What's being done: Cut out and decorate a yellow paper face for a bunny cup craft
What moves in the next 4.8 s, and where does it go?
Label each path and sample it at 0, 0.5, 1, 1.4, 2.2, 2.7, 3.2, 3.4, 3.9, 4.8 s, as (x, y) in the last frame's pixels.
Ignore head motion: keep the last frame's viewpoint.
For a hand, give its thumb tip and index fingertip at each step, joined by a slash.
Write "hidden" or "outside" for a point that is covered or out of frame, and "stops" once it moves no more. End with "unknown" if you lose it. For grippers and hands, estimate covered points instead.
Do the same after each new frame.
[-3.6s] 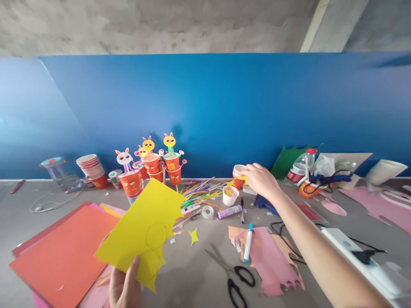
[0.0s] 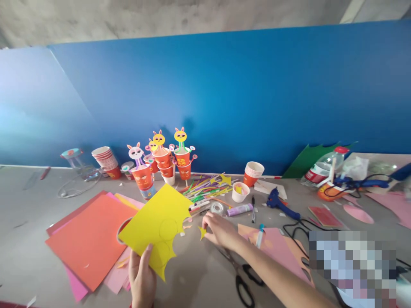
yellow paper sheet with traced circles: (157, 226) (158, 225) (159, 223) (162, 225) (195, 222) (196, 218) (195, 214) (200, 220) (206, 229) (194, 218)
black-handled scissors: (238, 270) (238, 270) (238, 270) (238, 270) (239, 272) (240, 273) (228, 266) (229, 259) (230, 259) (232, 261)
small yellow paper scrap: (203, 232) (209, 227) (241, 188) stops
left hand: (148, 242)/(145, 235) (149, 239)/(145, 233) (150, 242)/(145, 237) (152, 243)/(147, 236) (179, 238)/(177, 229) (180, 238)/(176, 226) (189, 240)/(184, 228) (193, 249)/(189, 235) (199, 258)/(200, 244) (200, 246)/(211, 262)
right hand: (209, 234)/(204, 229) (217, 220)/(214, 221) (245, 185)/(242, 186) (256, 185)/(250, 186) (248, 284)/(248, 274) (252, 286)/(253, 282) (236, 281)/(225, 277) (238, 273)/(228, 275) (236, 275)/(231, 274) (239, 277)/(227, 272)

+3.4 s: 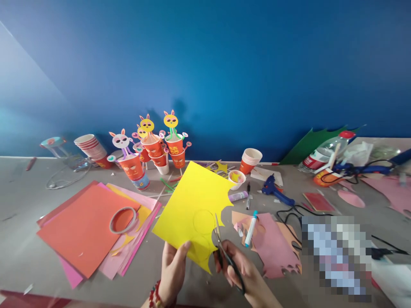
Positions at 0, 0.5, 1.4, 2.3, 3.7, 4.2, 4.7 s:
yellow paper sheet with traced circles: (193, 210) (200, 219) (187, 209) (179, 209) (173, 218) stops
black-handled scissors: (222, 247) (223, 247) (224, 249) (240, 254) (222, 244) stops
left hand: (186, 240)/(182, 225) (191, 248)/(193, 233) (192, 238)/(203, 251) (193, 237)/(202, 250) (204, 246)/(211, 252) (204, 252)/(205, 246) (202, 246)/(205, 247)
right hand: (229, 266)/(220, 263) (228, 267)/(223, 262) (231, 269)/(220, 260) (239, 267)/(231, 262) (221, 254)/(214, 258) stops

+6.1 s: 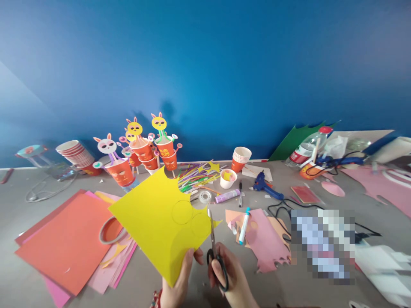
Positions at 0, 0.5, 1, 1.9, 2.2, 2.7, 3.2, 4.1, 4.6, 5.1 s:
black-handled scissors: (213, 246) (213, 248) (214, 249) (214, 251) (215, 252) (215, 252) (217, 254) (221, 257) (223, 258) (225, 259)
left hand: (191, 248)/(200, 261) (188, 249)/(197, 262) (187, 250)/(194, 262) (183, 253)/(190, 272) (182, 253)/(189, 270) (181, 253)/(188, 269) (180, 251)/(186, 268) (178, 251)/(185, 268) (177, 250)/(182, 272) (177, 250)/(180, 273)
right hand: (211, 260)/(212, 266) (212, 262)/(214, 267) (212, 264)/(216, 268) (215, 269)/(217, 271) (217, 271)/(220, 271) (217, 271)/(221, 271) (217, 271)/(224, 271) (212, 271)/(228, 270) (220, 275)/(233, 273) (219, 277)/(237, 272)

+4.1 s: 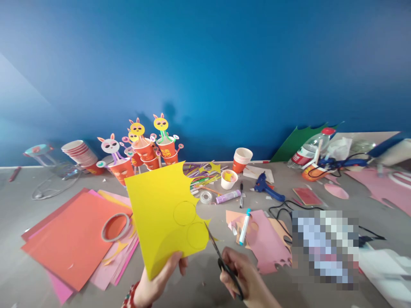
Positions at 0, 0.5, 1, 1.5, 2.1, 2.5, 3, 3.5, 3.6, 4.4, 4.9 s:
yellow paper sheet with traced circles: (166, 216) (168, 216) (169, 216) (177, 216) (178, 214) (179, 213) (180, 211) (180, 210) (180, 210) (183, 209) (184, 209)
left hand: (178, 249)/(184, 267) (177, 249)/(182, 270) (177, 248)/(179, 271) (180, 252)/(182, 274) (179, 251)/(183, 274) (178, 250)/(181, 274) (178, 248)/(180, 270) (178, 247)/(180, 267) (178, 246)/(180, 267) (177, 245)/(175, 266) (176, 246)/(174, 265)
right hand: (212, 270)/(228, 270) (219, 274)/(232, 273) (218, 276)/(236, 272) (222, 277)/(235, 271) (223, 274)/(237, 269) (225, 272)/(239, 268) (226, 272)/(238, 268) (227, 270)/(238, 267) (228, 269)/(238, 267) (226, 279)/(236, 265) (221, 275)/(236, 264)

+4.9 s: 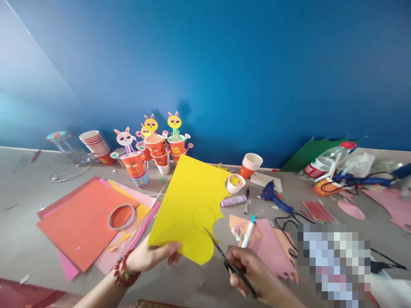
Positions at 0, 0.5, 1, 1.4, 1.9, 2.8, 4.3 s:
yellow paper sheet with traced circles: (190, 208) (191, 208) (193, 209) (196, 210) (199, 210) (206, 213) (222, 211)
left hand: (180, 242)/(176, 261) (179, 242)/(176, 260) (178, 240)/(174, 258) (178, 239)/(174, 256) (179, 238)/(174, 253) (181, 241)/(174, 256) (190, 220)/(191, 227)
right hand: (222, 278)/(238, 270) (222, 278)/(238, 270) (222, 280)/(240, 270) (224, 282)/(241, 270) (228, 283)/(244, 270) (230, 287)/(241, 275) (218, 279)/(233, 272)

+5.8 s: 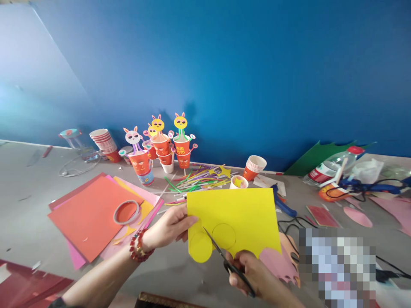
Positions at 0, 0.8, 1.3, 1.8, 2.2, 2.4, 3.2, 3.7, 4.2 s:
yellow paper sheet with traced circles: (232, 221) (234, 213) (222, 207) (219, 203) (218, 204) (225, 208) (229, 210) (232, 206) (228, 209)
black-handled scissors: (225, 259) (224, 251) (223, 249) (221, 243) (220, 245) (219, 244) (220, 243) (221, 237) (222, 242)
left hand: (200, 216)/(200, 224) (200, 224)/(198, 228) (197, 222)/(205, 218) (200, 224)/(206, 214) (203, 225)/(209, 221) (205, 231)/(211, 228) (206, 227)/(214, 230) (205, 225)/(210, 227) (204, 222)/(210, 228)
right hand: (222, 279)/(233, 269) (227, 262)/(222, 271) (227, 267)/(228, 264) (222, 260)/(225, 261) (226, 264)/(224, 265) (225, 263)/(224, 263) (228, 266)/(228, 260) (224, 253)/(224, 255) (223, 255)/(227, 259)

